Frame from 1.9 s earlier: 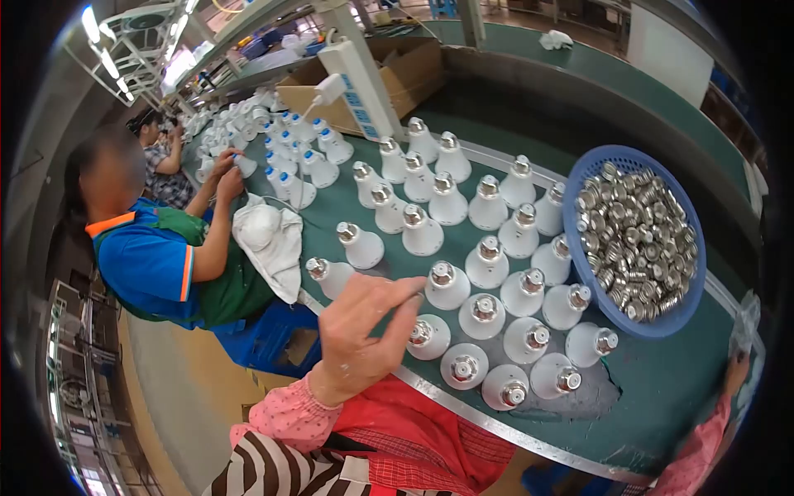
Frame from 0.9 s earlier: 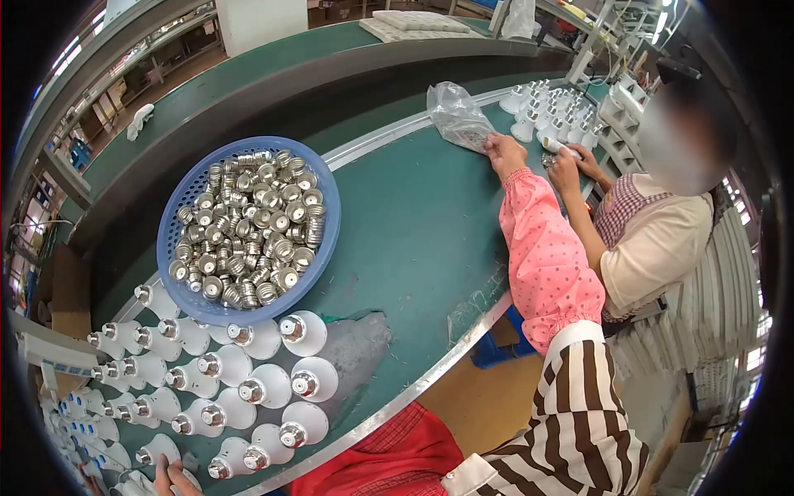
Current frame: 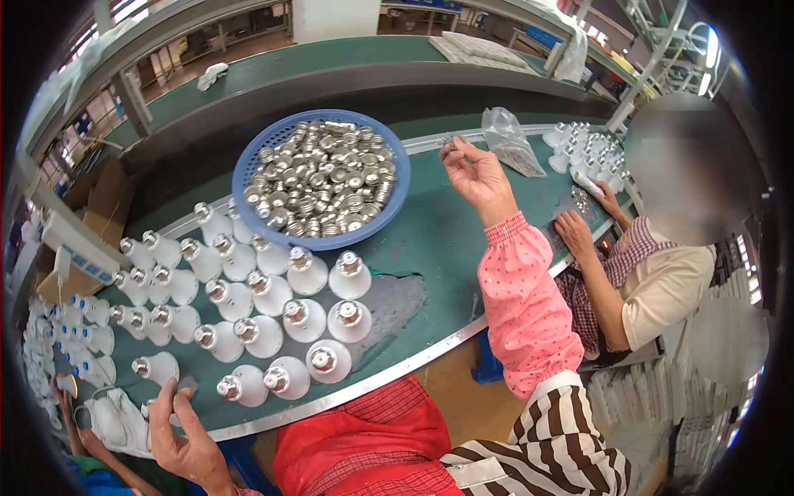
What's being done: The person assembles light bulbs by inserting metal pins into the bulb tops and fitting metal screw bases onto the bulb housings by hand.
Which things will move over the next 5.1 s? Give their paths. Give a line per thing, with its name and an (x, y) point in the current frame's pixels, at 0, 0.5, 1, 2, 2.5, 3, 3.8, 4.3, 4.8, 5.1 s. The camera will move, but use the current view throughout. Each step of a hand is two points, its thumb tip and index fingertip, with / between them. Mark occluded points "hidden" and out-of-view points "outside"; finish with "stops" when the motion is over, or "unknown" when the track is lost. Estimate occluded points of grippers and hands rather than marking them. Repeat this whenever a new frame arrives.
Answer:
bunch of thin metal pins: (449, 145) (219, 255) (171, 398) (205, 403) stops
white bulb with metal base: (243, 386) (243, 386) (243, 386) (243, 386) (243, 386) (265, 375) (338, 347) (380, 324) (391, 301) (391, 301)
white bulb with metal base: (287, 377) (287, 377) (287, 377) (287, 377) (287, 377) (287, 377) (287, 377) (403, 291) (422, 280) (422, 280)
white bulb with metal base: (329, 361) (329, 361) (329, 361) (329, 361) (329, 361) (329, 361) (329, 361) (451, 274) (464, 267) (464, 267)
white bulb with metal base: (259, 335) (259, 335) (259, 335) (259, 335) (259, 335) (259, 335) (259, 335) (259, 335) (259, 335) (341, 291)
white bulb with metal base: (303, 319) (303, 319) (303, 319) (303, 319) (303, 319) (303, 319) (303, 319) (303, 319) (303, 319) (361, 266)
white bulb with metal base: (349, 320) (349, 320) (349, 320) (349, 320) (349, 320) (349, 320) (349, 320) (349, 320) (349, 320) (392, 251)
left hand: (175, 400)/(167, 382) (161, 437)/(153, 425) (205, 431)/(174, 415) (201, 416)/(179, 392) (204, 419)/(187, 398) (276, 396)/(251, 346) (344, 371)/(310, 315) (381, 346)/(369, 306) (353, 340)/(339, 308) (350, 309)/(320, 276)
right hand: (456, 139)/(451, 134) (205, 259)/(204, 240) (155, 399)/(150, 387) (208, 409)/(190, 395) (242, 424)/(219, 409) (315, 406)/(298, 398) (397, 352)/(394, 346) (432, 309)/(429, 302) (399, 344)/(396, 339) (362, 350)/(355, 346)

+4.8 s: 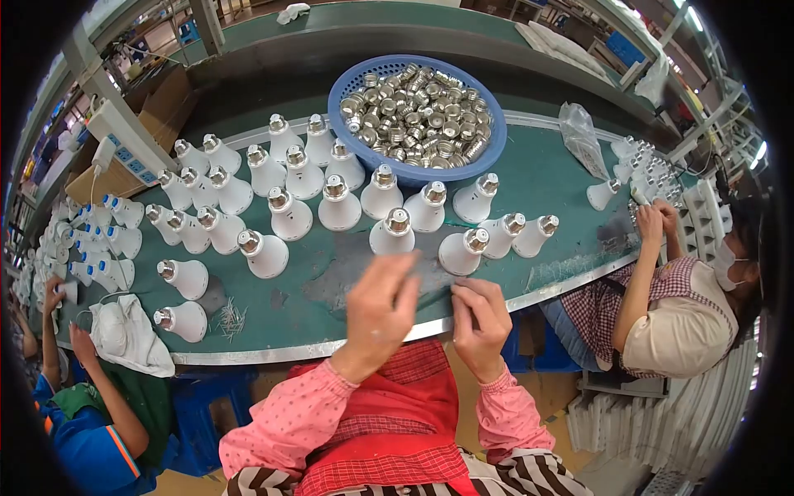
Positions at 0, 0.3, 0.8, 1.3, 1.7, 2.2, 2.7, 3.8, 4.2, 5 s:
white bulb with metal base: (393, 234) (413, 228) stops
white bulb with metal base: (426, 207) (443, 206) (434, 203) stops
thin metal pin: hidden hidden hidden hidden hidden hidden (262, 325) hidden hidden (264, 345)
left hand: (414, 281)/(411, 242) (417, 249)/(394, 208) (247, 348)/(211, 320) (251, 351)/(217, 323) (250, 350)/(217, 324) (250, 332)/(234, 307) (263, 334)/(256, 332) (261, 364)/(245, 371) (261, 358)/(243, 363) (264, 356)/(253, 353)
right hand: (458, 297)/(459, 288) (425, 291)/(422, 283) (282, 319)/(267, 311) (255, 315)/(240, 308) (256, 318)/(242, 309) (272, 315)/(257, 308) (277, 329)/(266, 320) (279, 340)/(266, 339) (282, 339)/(264, 337) (291, 341)/(272, 335)

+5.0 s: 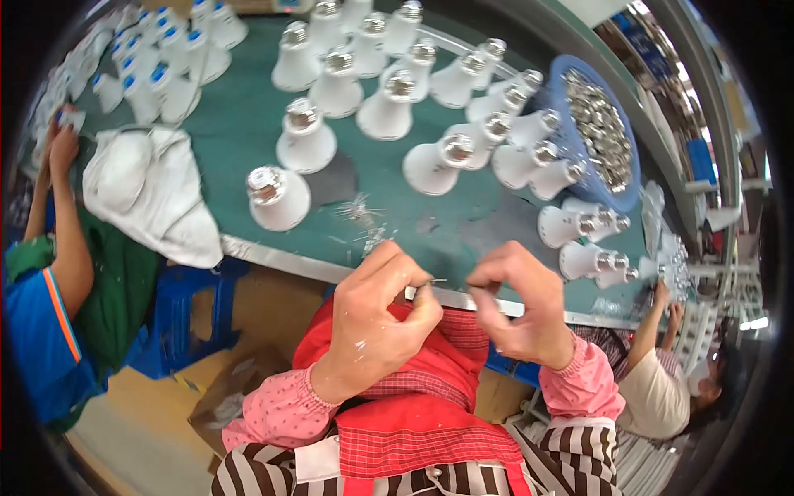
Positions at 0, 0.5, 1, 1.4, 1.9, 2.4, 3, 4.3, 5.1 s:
white bulb with metal base: (435, 164) (435, 164) (435, 164) (435, 164) (435, 164) (435, 164) (435, 164) (483, 239) (487, 240)
thin metal pin: (437, 281) (473, 291) (476, 295) (484, 302) (475, 287) (480, 292) (483, 293) (511, 232) (509, 228)
left hand: (420, 293)/(419, 288) (455, 301)/(455, 299) (457, 303)/(456, 303) (469, 311)/(468, 311) (460, 294)/(460, 298) (474, 304)/(472, 307) (473, 303)/(469, 306) (492, 262)/(494, 225) (493, 263)/(493, 225)
right hand: (479, 290)/(479, 279) (501, 301)/(507, 297) (508, 308)/(510, 303) (496, 309)/(501, 303) (497, 307)/(502, 290) (485, 294)/(488, 289) (493, 296)/(502, 294) (516, 245)/(526, 236) (515, 237)/(518, 239)

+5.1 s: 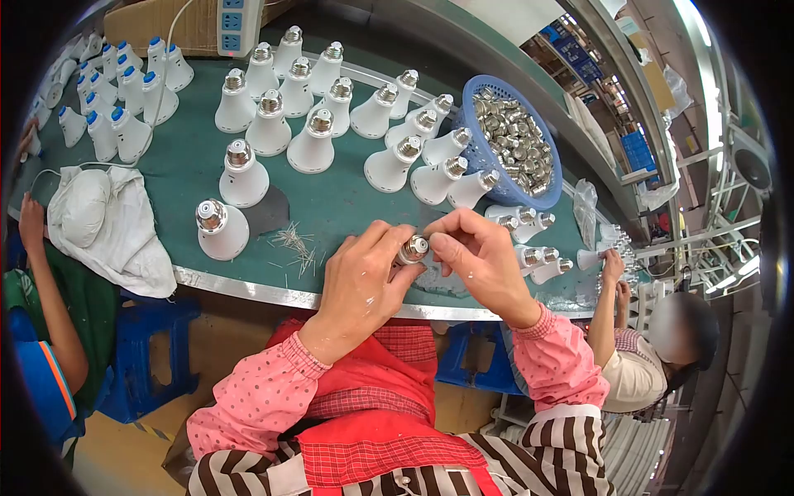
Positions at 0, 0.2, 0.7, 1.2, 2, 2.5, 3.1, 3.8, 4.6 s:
left hand: (415, 269)/(410, 235) (416, 269)/(411, 234) (415, 269)/(410, 235) (416, 272)/(410, 236) (414, 269)/(406, 240) (419, 266)/(401, 243) (417, 266)/(402, 243) (420, 266)/(401, 244) (370, 314)/(366, 308)
right hand: (430, 242)/(434, 244) (424, 233)/(428, 235) (422, 237)/(428, 236) (421, 236)/(428, 236) (422, 239)/(423, 238) (427, 241)/(421, 237) (423, 244)/(422, 240) (423, 246)/(425, 240) (361, 270)/(357, 259)

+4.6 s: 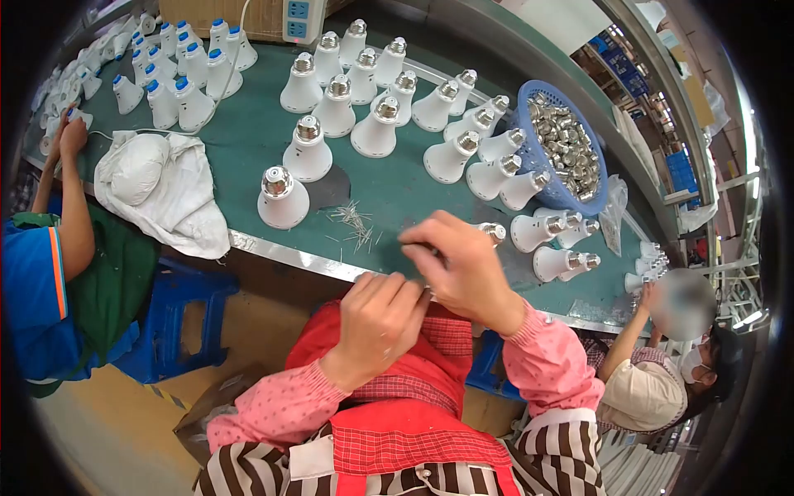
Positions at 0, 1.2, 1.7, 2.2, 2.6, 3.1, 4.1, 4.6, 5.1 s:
thin metal pin: hidden (394, 247) (406, 250) (400, 259) (405, 262) (407, 249) (408, 246) (426, 243) (468, 235)
left hand: (420, 295)/(417, 287) (384, 258)/(380, 261) (387, 252)/(389, 246) (391, 269)/(388, 274) (392, 272)/(390, 279) (403, 258)/(404, 265) (402, 250)/(403, 270) (409, 247)/(405, 246) (469, 174)/(465, 145)
right hand: (417, 250)/(414, 238) (407, 256)/(409, 246) (419, 257)/(423, 249) (410, 266)/(413, 256) (419, 272)/(421, 260) (419, 254)/(417, 245) (422, 256)/(425, 246) (432, 248)/(439, 240) (475, 237)/(477, 238)

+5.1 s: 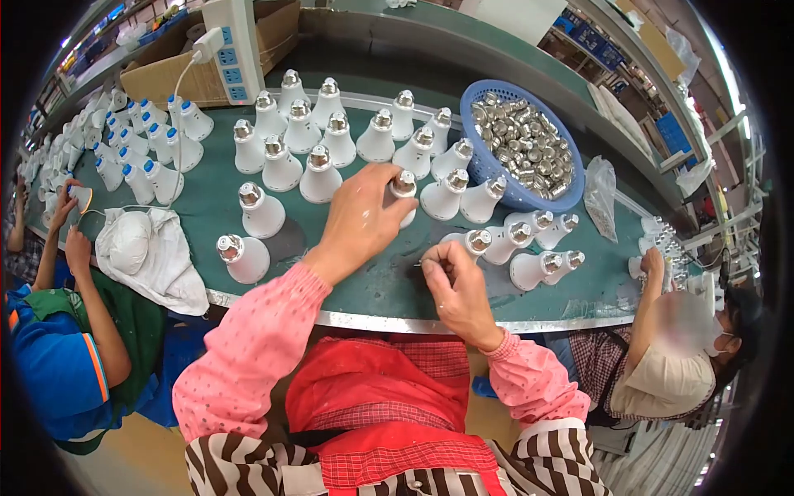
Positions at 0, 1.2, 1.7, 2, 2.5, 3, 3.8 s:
white bulb with metal base: (401, 197) (395, 268) (397, 270) (399, 269) (397, 269) (381, 270) (394, 263)
left hand: (408, 202)/(401, 173) (395, 288)/(388, 255) (391, 285)/(386, 254) (392, 287)/(386, 252) (393, 285)/(386, 251) (382, 324)/(368, 312) (319, 317)/(316, 308)
right hand: (425, 264)/(428, 264) (410, 272)/(400, 255) (404, 262)/(401, 252) (397, 252)/(403, 252) (395, 255)/(402, 252) (364, 283)/(362, 276) (336, 312)/(336, 301)

